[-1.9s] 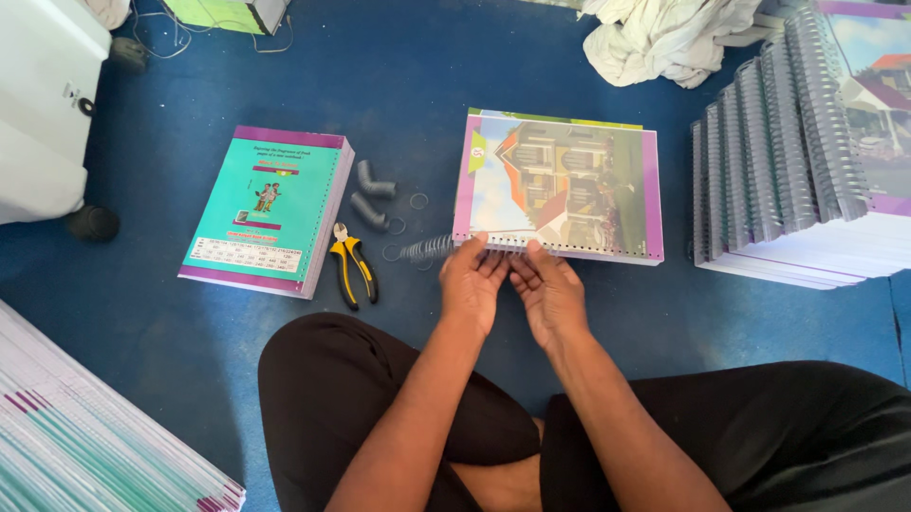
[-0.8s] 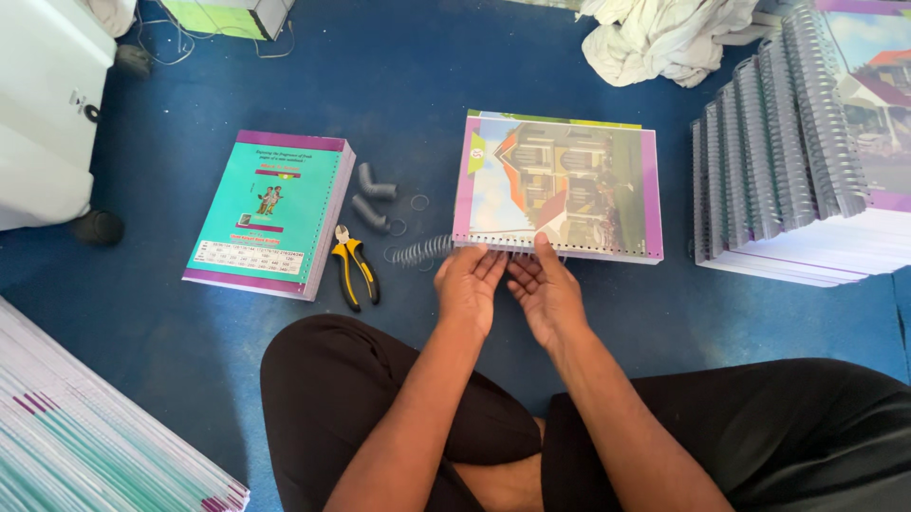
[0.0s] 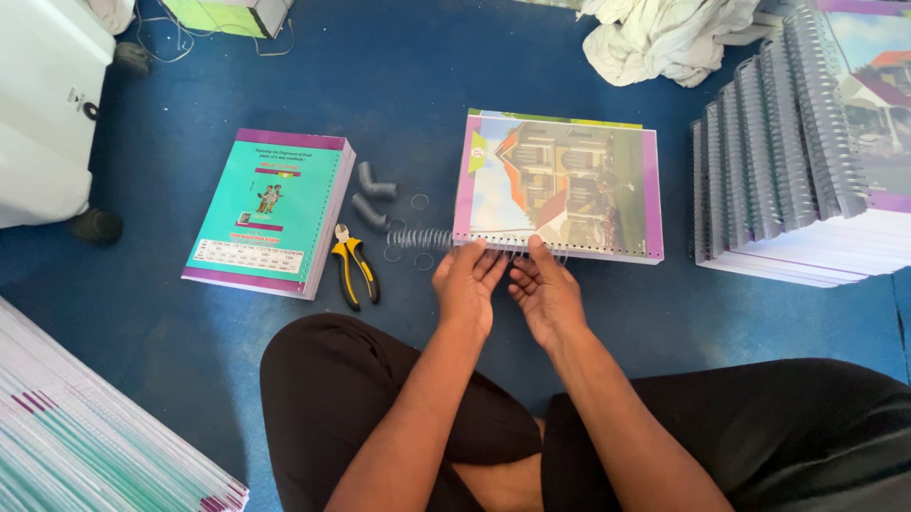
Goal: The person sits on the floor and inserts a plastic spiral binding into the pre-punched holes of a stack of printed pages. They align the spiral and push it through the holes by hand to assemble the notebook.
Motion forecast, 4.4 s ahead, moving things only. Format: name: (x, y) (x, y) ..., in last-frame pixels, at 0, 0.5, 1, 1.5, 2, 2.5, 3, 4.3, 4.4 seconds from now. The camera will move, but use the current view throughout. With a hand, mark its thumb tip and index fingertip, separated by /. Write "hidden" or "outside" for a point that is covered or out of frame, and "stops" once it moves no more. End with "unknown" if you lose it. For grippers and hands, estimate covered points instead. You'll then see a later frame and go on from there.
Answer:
right hand: (536, 241)/(530, 254) (539, 244)/(527, 250) (563, 243)/(539, 247) (562, 235)/(535, 250) (533, 246)/(534, 247) (538, 249)/(534, 236) (533, 245)/(538, 244) (536, 244)/(527, 245) (532, 252)/(530, 242)

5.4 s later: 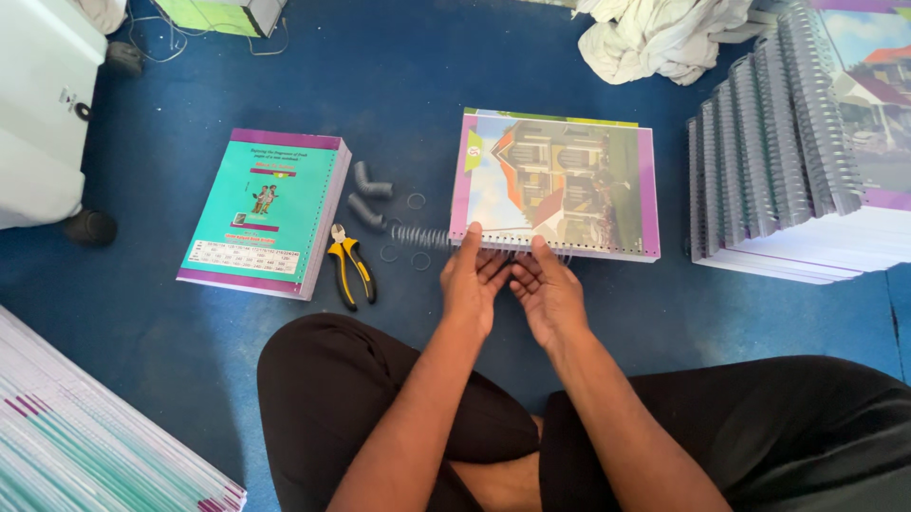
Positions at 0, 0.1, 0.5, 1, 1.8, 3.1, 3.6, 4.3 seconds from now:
right hand: (540, 241)/(530, 251) (542, 238)/(529, 255) (577, 243)/(547, 244) (578, 237)/(544, 247) (566, 233)/(539, 251) (534, 251)/(538, 242) (548, 233)/(528, 248) (541, 241)/(533, 251)

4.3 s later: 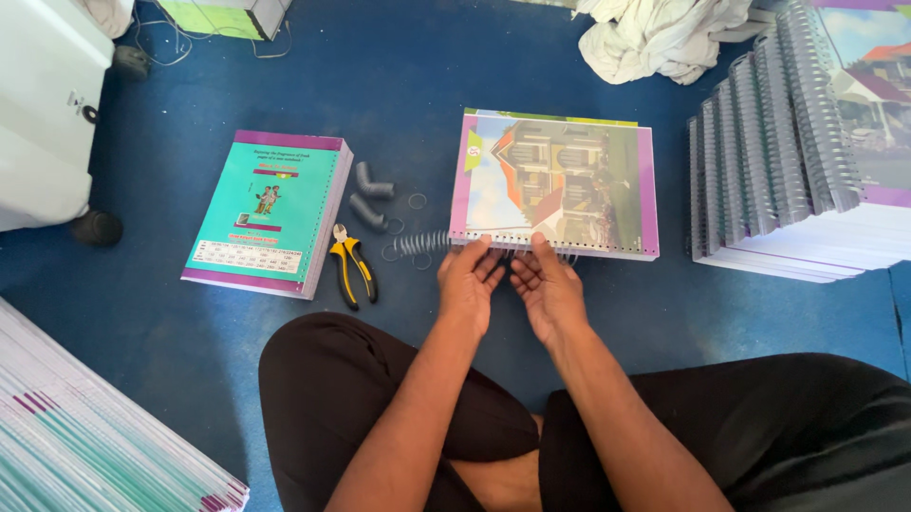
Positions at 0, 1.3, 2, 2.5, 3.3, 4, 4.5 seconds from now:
left hand: (481, 237)/(480, 233) (476, 227)/(477, 245) (481, 231)/(475, 244) (472, 239)/(474, 236) (487, 244)/(480, 240) (467, 236)/(476, 231) (473, 229)/(460, 242)
right hand: (538, 239)/(530, 249) (533, 244)/(526, 242) (568, 238)/(538, 242) (580, 233)/(544, 251) (583, 233)/(545, 251) (545, 235)/(537, 246) (536, 247)/(538, 239)

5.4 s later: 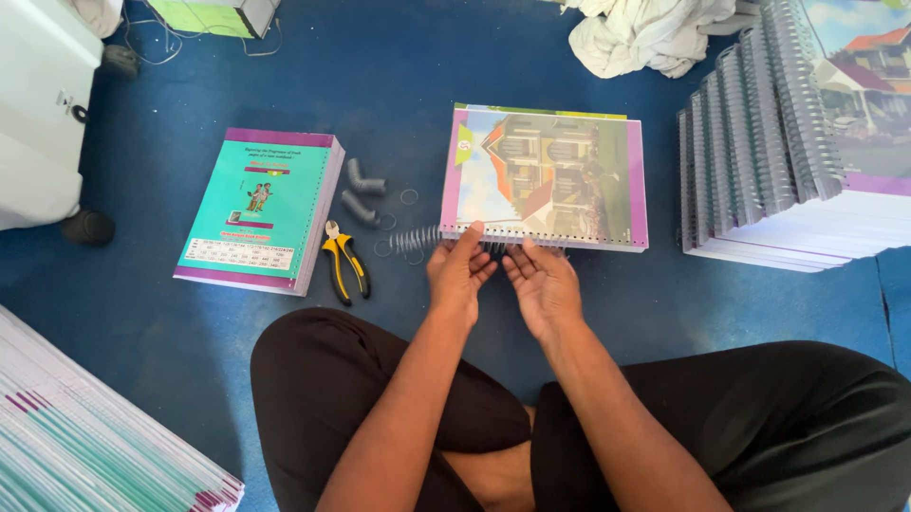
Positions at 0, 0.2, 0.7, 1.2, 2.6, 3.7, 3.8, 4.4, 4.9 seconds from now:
left hand: (478, 225)/(470, 237) (456, 228)/(459, 228) (453, 218)/(444, 235) (476, 236)/(461, 228) (469, 226)/(473, 224) (474, 221)/(468, 237) (474, 221)/(470, 238) (475, 228)/(474, 229) (472, 220)/(475, 221)
right hand: (530, 241)/(535, 237) (533, 234)/(531, 242) (541, 238)/(539, 234) (546, 226)/(533, 244) (538, 228)/(528, 247) (579, 228)/(550, 232) (582, 229)/(553, 232) (586, 226)/(548, 246) (551, 232)/(549, 234)

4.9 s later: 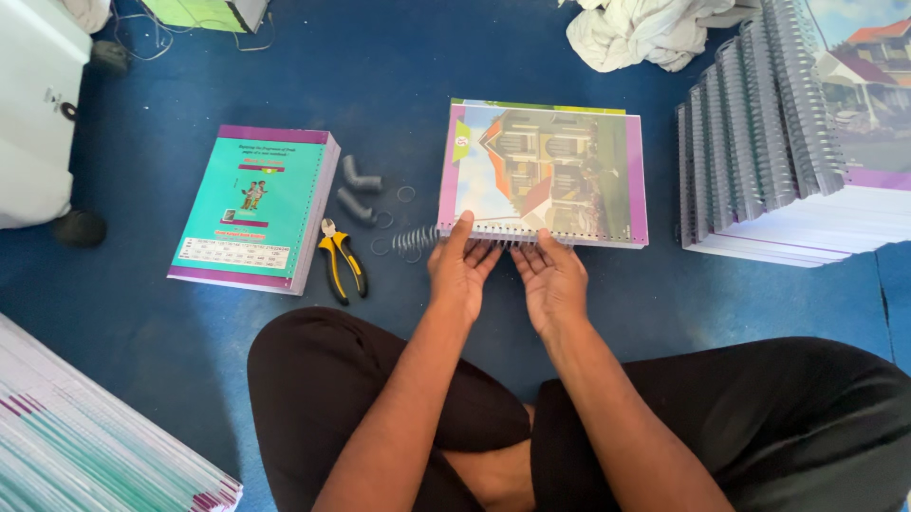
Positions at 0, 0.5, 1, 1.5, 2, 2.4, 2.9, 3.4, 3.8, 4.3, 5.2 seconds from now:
left hand: (467, 220)/(470, 221) (464, 225)/(451, 233) (456, 226)/(448, 220) (459, 219)/(446, 238) (479, 235)/(472, 231) (469, 229)/(477, 228) (472, 226)/(466, 237) (474, 238)/(465, 224) (475, 224)/(466, 233) (463, 233)/(463, 230) (471, 234)/(467, 229)
right hand: (546, 232)/(544, 233) (544, 231)/(540, 229) (544, 227)/(547, 234) (534, 235)/(543, 229) (541, 233)/(535, 231) (538, 231)/(532, 242) (535, 242)/(528, 232) (542, 224)/(531, 244) (537, 234)/(530, 232) (558, 225)/(536, 233) (573, 229)/(548, 234)

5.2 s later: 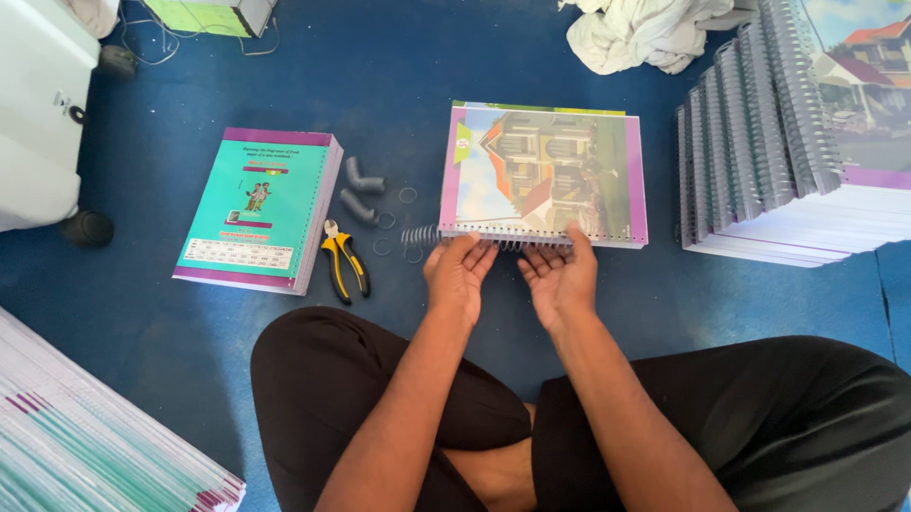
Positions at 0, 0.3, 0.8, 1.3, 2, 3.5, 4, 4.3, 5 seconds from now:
left hand: (471, 233)/(468, 228) (470, 218)/(468, 233) (473, 236)/(465, 229) (463, 224)/(467, 222) (457, 219)/(463, 230) (465, 225)/(472, 229) (465, 220)/(462, 241) (460, 221)/(469, 226) (468, 224)/(469, 223)
right hand: (573, 228)/(548, 233) (538, 236)/(544, 230) (555, 222)/(534, 234) (545, 223)/(532, 239) (545, 229)/(537, 235) (549, 229)/(535, 237) (583, 230)/(556, 229) (590, 228)/(559, 233) (543, 229)/(542, 235)

